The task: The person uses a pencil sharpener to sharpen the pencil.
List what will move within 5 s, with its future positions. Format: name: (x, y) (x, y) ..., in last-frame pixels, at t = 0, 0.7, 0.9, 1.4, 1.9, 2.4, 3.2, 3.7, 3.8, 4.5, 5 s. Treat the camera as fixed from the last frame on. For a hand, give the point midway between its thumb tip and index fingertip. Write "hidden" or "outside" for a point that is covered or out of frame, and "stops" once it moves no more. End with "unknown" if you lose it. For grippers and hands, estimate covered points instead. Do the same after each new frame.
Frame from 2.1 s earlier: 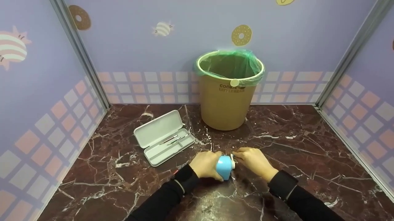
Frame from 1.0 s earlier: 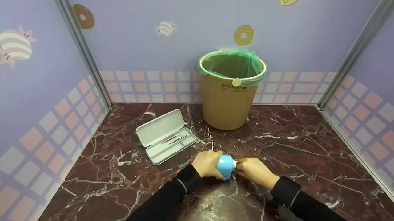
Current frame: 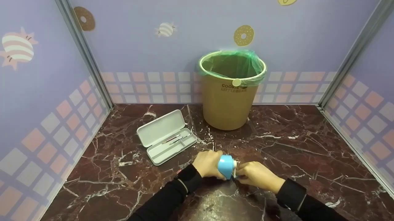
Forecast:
right hand: (236, 177) (236, 178) (237, 176) (239, 171) (239, 160) (237, 152) (236, 148) (235, 155) (235, 157) (236, 165) (235, 169)

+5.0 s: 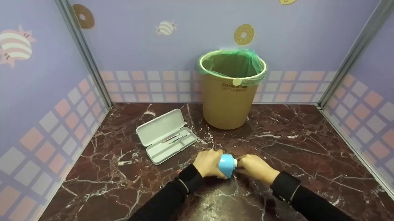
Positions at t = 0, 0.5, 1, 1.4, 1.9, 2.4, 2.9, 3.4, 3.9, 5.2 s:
right hand: (235, 169) (235, 172) (235, 174) (236, 176) (239, 170) (239, 160) (237, 151) (234, 153) (235, 159) (237, 177)

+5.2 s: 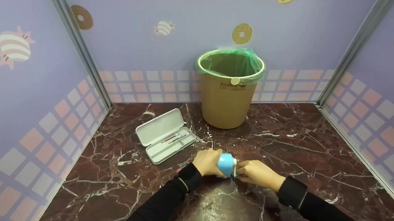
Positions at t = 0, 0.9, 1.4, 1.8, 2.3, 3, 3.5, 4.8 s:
right hand: (236, 175) (239, 168) (238, 158) (236, 148) (233, 149) (233, 159) (234, 169) (238, 171)

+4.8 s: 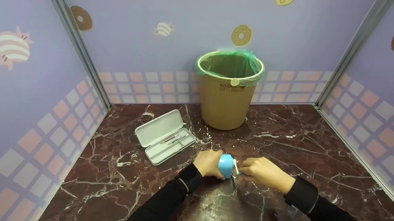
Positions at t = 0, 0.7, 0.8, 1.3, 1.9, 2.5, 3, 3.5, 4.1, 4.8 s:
right hand: (238, 172) (236, 152) (235, 151) (232, 150) (233, 160) (234, 173) (236, 177) (237, 174) (238, 156) (235, 148)

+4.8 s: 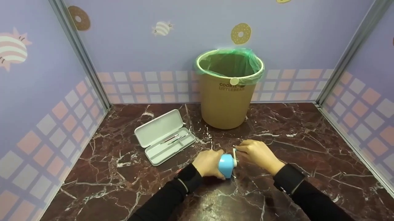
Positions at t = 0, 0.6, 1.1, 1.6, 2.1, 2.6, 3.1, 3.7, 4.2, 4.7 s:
right hand: (235, 148) (233, 156) (235, 168) (236, 175) (238, 173) (238, 154) (235, 148) (235, 163) (235, 170) (233, 168)

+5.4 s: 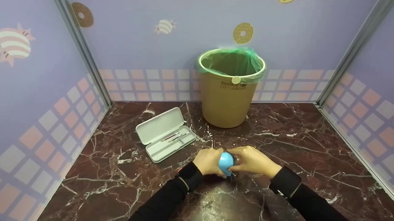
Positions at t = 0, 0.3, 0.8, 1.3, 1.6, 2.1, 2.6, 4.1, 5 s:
left hand: (221, 164) (223, 162) (213, 159) (204, 160) (204, 159) (203, 159) (202, 159) stops

